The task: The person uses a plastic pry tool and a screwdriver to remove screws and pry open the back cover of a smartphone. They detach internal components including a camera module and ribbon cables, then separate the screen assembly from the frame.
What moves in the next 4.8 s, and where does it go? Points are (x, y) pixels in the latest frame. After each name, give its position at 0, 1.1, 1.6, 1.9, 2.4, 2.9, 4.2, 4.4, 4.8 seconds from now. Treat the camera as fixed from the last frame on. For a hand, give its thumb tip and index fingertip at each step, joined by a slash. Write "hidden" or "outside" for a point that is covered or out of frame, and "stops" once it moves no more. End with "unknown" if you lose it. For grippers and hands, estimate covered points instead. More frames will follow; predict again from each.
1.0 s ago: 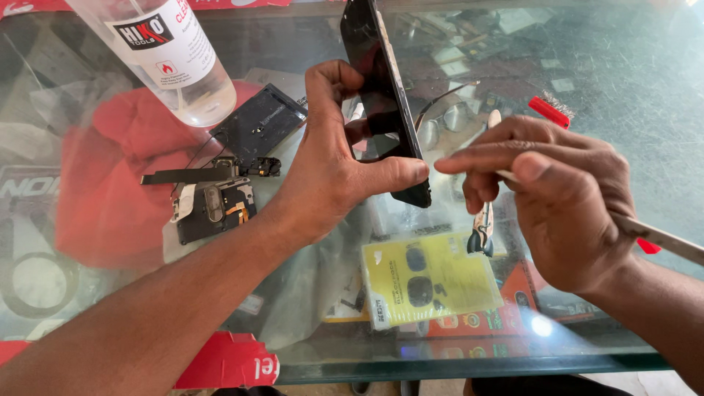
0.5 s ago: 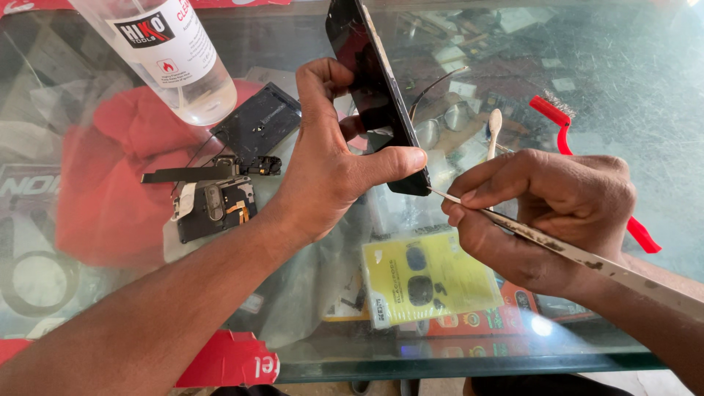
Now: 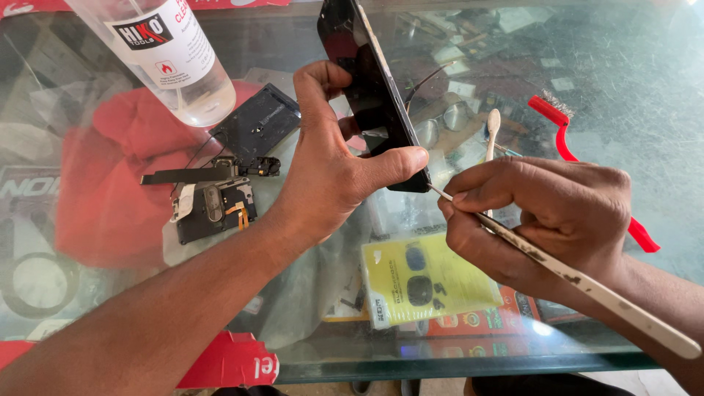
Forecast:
black smartphone: (375, 93) (375, 94) (373, 90) (373, 90) (374, 90) (375, 91) (385, 96) stops
flat metal pry tool: (559, 268) (574, 186) (575, 212) (571, 258) (517, 279) (556, 243) (550, 244) (538, 256) (536, 259)
left hand: (419, 158)/(353, 79) (419, 165)/(355, 71) (422, 172)/(355, 63) (421, 173)/(353, 61) (423, 173)/(354, 64) (420, 172)/(355, 65) (410, 184)/(365, 77) stops
right hand: (450, 204)/(467, 204) (453, 196)/(468, 191) (450, 199)/(463, 193) (454, 209)/(465, 203) (434, 215)/(452, 209) (445, 206)/(453, 197) (435, 207)/(475, 186) (432, 210)/(480, 190) (433, 210)/(484, 196)

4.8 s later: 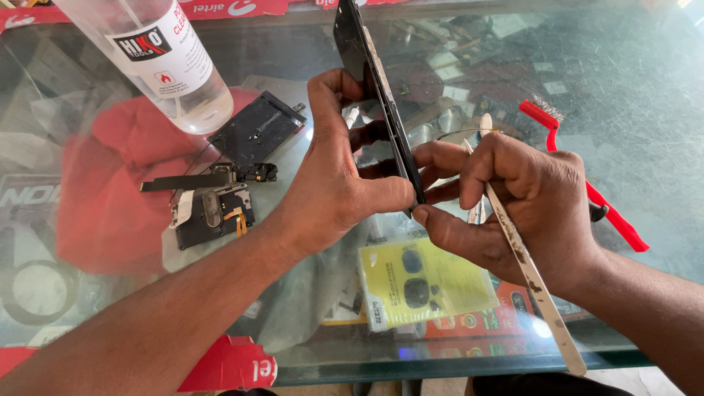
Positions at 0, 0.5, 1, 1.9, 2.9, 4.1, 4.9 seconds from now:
black smartphone: (381, 103) (382, 104) (383, 106) (392, 106) (396, 107) stops
flat metal pry tool: (525, 259) (535, 257) (534, 257) (544, 266) (545, 270) (561, 263) (560, 261)
left hand: (406, 189)/(362, 87) (406, 195)/(363, 93) (404, 197)/(364, 90) (421, 188)/(375, 82) (410, 184)/(375, 85) (399, 191)/(377, 89) (398, 193)/(376, 81)
right hand: (425, 212)/(474, 198) (427, 216)/(472, 198) (430, 214)/(475, 196) (435, 216)/(482, 198) (443, 209)/(485, 200) (460, 203)/(502, 192) (450, 214)/(497, 206)

